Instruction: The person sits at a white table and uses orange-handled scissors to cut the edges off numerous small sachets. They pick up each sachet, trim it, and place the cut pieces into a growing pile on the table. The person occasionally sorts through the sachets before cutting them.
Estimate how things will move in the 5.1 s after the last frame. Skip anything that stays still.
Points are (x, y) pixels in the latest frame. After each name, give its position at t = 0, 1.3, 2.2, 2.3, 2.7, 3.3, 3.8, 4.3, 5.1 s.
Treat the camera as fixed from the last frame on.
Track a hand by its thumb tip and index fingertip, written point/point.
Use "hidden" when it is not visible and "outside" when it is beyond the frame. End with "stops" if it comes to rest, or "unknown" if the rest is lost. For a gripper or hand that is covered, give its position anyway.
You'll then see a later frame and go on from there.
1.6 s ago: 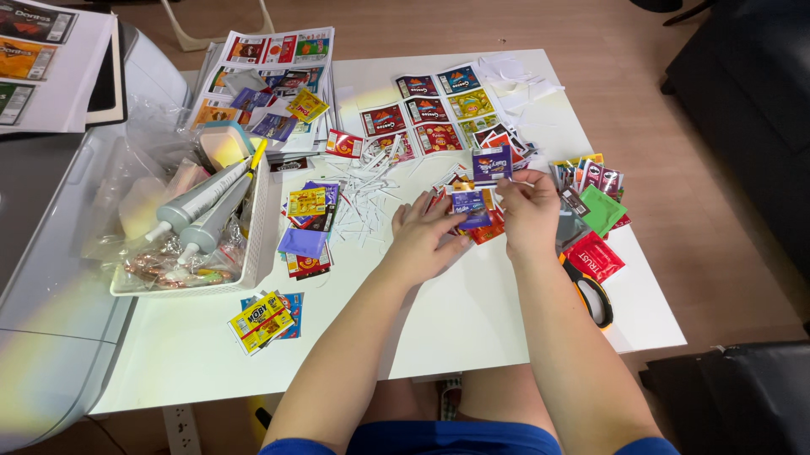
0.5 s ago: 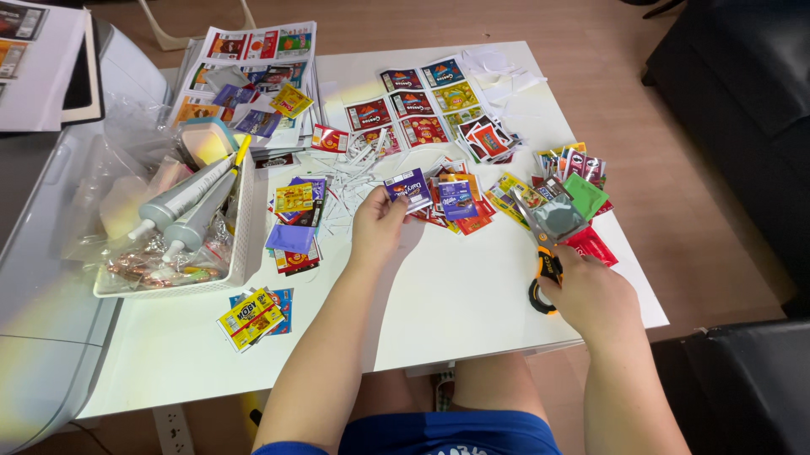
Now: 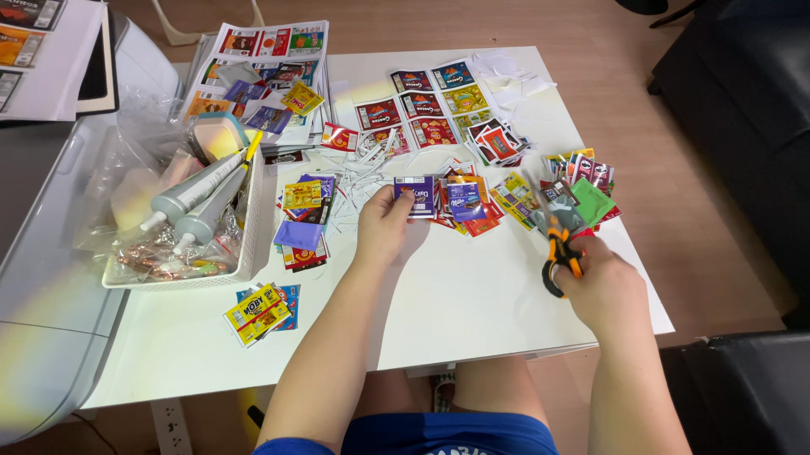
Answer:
orange-handled scissors: (558, 238) (433, 251) (433, 251) (433, 251) (432, 252) (433, 253) (427, 249) (402, 236) (572, 234)
dark purple Dairy Milk wrapper: (414, 196) (397, 187) (398, 188) (398, 188) (398, 189) (399, 190) (391, 188) (361, 182) (422, 187)
left hand: (408, 195)/(413, 202) (392, 182)/(393, 194) (393, 184)/(394, 197) (392, 183)/(393, 197) (392, 185)/(394, 197) (392, 186)/(394, 197) (386, 182)/(388, 194) (356, 178)/(358, 187) (417, 199)/(410, 187)
right hand: (556, 274)/(572, 252) (444, 278)/(432, 287) (436, 281)/(430, 291) (434, 282)/(426, 287) (428, 283)/(424, 283) (428, 284)/(423, 285) (424, 281)/(424, 263) (402, 262)/(397, 267) (564, 271)/(587, 235)

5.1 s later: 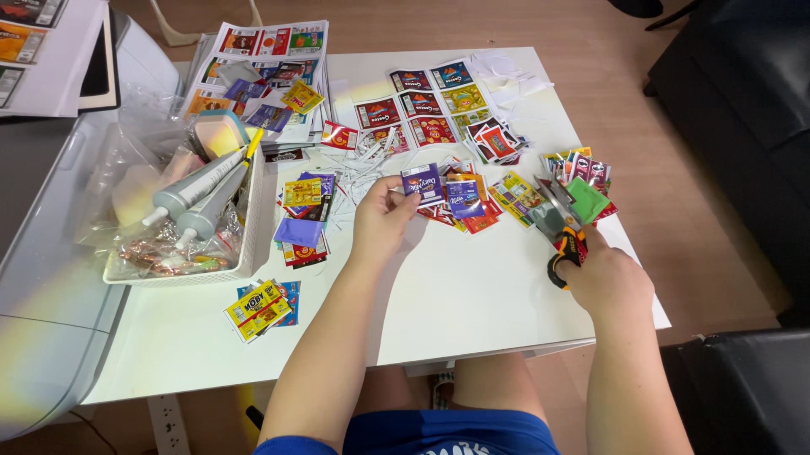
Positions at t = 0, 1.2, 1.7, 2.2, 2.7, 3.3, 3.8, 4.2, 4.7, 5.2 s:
dark purple Dairy Milk wrapper: (421, 186) (457, 186) (455, 192) (455, 192) hidden hidden hidden hidden hidden hidden
small yellow wrapper: (302, 192) (302, 192) (308, 185) (393, 172) (438, 198) (473, 183) (471, 190) hidden hidden hidden
purple Milka wrapper: hidden hidden (324, 186) (400, 179) (445, 202) (430, 200) (433, 204) (455, 193) stops
left hand: (416, 198)/(410, 186) (322, 188)/(297, 174) (292, 196)/(263, 171) (372, 181)/(367, 169) (424, 217)/(417, 186) (411, 207)/(406, 190) (414, 207)/(408, 192) (389, 193)/(386, 184) (314, 202)/(274, 181) (325, 202)/(301, 190)
right hand: (562, 269)/(584, 233) (470, 199)/(473, 185) (472, 200)/(475, 190) (465, 203)/(467, 191) (451, 215)/(452, 190) (479, 200)/(483, 200) (461, 205)/(466, 189) (478, 199)/(478, 192) (474, 203)/(476, 198) (471, 204)/(473, 200)

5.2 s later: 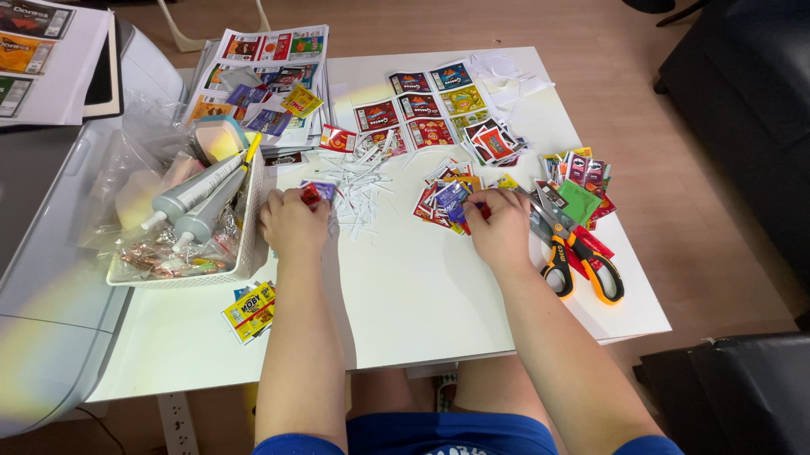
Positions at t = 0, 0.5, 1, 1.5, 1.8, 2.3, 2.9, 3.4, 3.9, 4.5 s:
small red wrapper: (310, 196) (312, 195) (311, 194) (360, 195) (391, 195) (446, 195) (452, 197) (463, 209) hidden hidden
small red wrapper: hidden hidden hidden hidden hidden (435, 206) (416, 196) (415, 195) (463, 198) (464, 191)
left hand: (324, 205)/(301, 194) (327, 207)/(304, 192) (321, 205)/(306, 195) (297, 192)/(292, 189) (333, 175)/(336, 173) (433, 215)/(443, 202) (405, 201)/(399, 182) (406, 200)/(396, 181) (420, 236)/(398, 206) (405, 208)/(402, 204)
right hand: (469, 206)/(471, 203) (468, 206)/(469, 203) (467, 206)/(468, 202) (466, 206)/(468, 202) (462, 203)/(459, 202) (451, 210)/(458, 190) (455, 206)/(463, 185) (479, 196)/(486, 181) (477, 201)/(489, 187) (452, 212)/(455, 201)

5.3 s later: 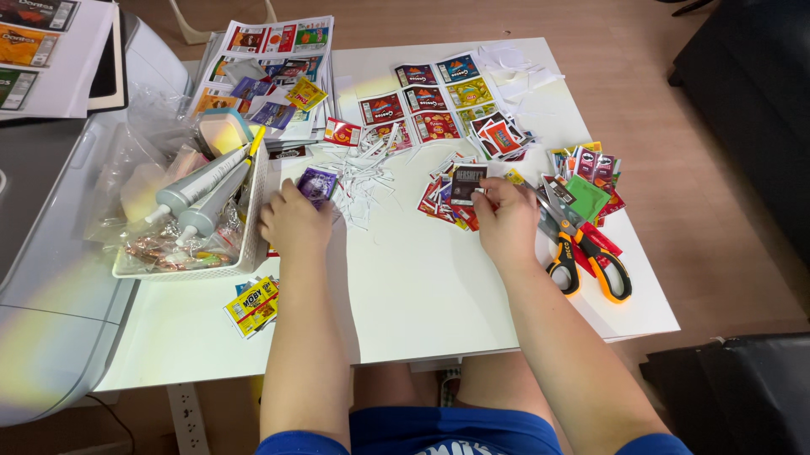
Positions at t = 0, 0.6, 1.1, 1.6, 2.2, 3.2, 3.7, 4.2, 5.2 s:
long purple sachet: (314, 190) (316, 183) (305, 156) (280, 163) (378, 172) (424, 178) (494, 162) (522, 190) (513, 164)
long green sachet: hidden (333, 196) (317, 158) (299, 146) (389, 151) (425, 153) (415, 188) (415, 188) (459, 174)
long blue sachet: hidden hidden hidden (312, 176) (413, 182) (438, 188) (444, 210) (444, 210) (434, 190)
left hand: (326, 204)/(288, 184) (303, 194)/(291, 171) (283, 171)/(280, 158) (263, 175)/(247, 168) (363, 174)/(348, 164) (428, 209)/(412, 185) (421, 207)/(412, 189) (428, 204)/(415, 188) (433, 216)/(427, 180)
right hand: (477, 196)/(483, 187) (472, 199)/(477, 190) (471, 199)/(475, 191) (470, 199)/(475, 191) (462, 203)/(466, 192) (438, 218)/(457, 180) (528, 186)/(537, 170) (557, 180)/(571, 172) (482, 201)/(498, 179)

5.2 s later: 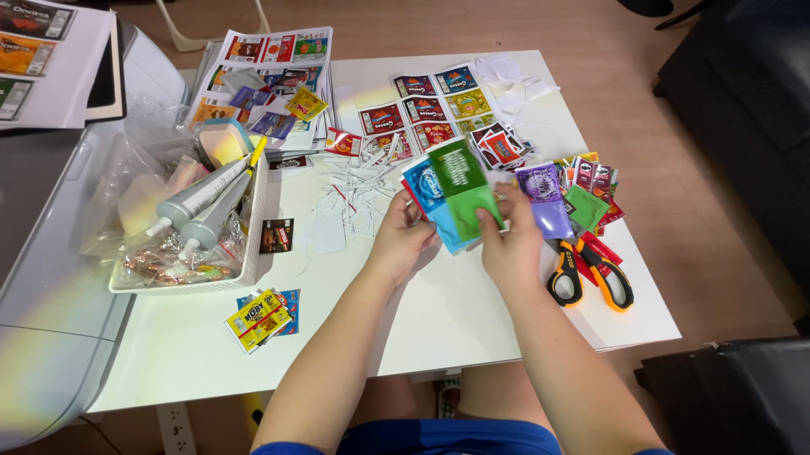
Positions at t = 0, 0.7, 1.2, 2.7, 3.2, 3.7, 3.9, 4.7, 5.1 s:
long green sachet: (466, 190) (563, 205) (563, 205) (563, 205) (563, 205) (563, 205) (563, 205) (563, 205) hidden
long blue sachet: (434, 202) (442, 198) (452, 207) (473, 212) (539, 206) stops
red and silver Trust sachet: (409, 192) (409, 196) (422, 194) (436, 205) (447, 213) (445, 215) (440, 221) (499, 184) (545, 189)
left hand: (434, 227)/(428, 192) (432, 224)/(423, 188) (440, 225)/(434, 194) (437, 219)/(438, 211) (427, 214)/(428, 204) (441, 222)/(432, 204) (434, 213)/(426, 204) (439, 226)/(436, 206) (428, 212)/(431, 204)
right hand: (483, 213)/(499, 191) (497, 208)/(510, 188) (455, 224)/(466, 201) (490, 210)/(494, 207) (556, 197)/(587, 177) (464, 225)/(469, 205) (455, 230)/(460, 210) (515, 196)/(514, 196) (563, 202)/(565, 185)

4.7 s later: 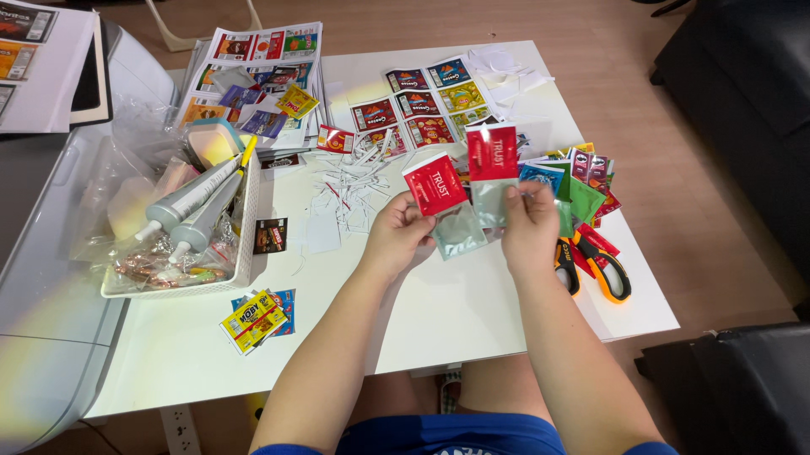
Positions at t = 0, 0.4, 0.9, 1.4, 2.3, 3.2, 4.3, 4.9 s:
red and silver Trust sachet: (494, 176) (539, 180) (529, 192) (525, 187) (518, 179) stops
red and silver Trust sachet: (444, 206) (437, 204) (429, 197) (521, 178) (542, 187) (543, 195) stops
black snack wrapper: (270, 235) (270, 235) (270, 235) (270, 235) (299, 205) (432, 226) (465, 199) (463, 199)
left hand: (434, 220)/(431, 200) (423, 206)/(425, 198) (412, 199)/(415, 206) (397, 203)/(389, 193) (307, 215)/(279, 194) (418, 223)/(423, 234) (341, 231)/(313, 209) (319, 229)/(319, 210)
right hand: (509, 188)/(508, 188) (558, 193)/(560, 176) (541, 187)/(557, 175) (530, 193)/(543, 169) (507, 198)/(524, 178) (461, 222)/(463, 197) (469, 219)/(476, 198) (467, 218)/(475, 198)

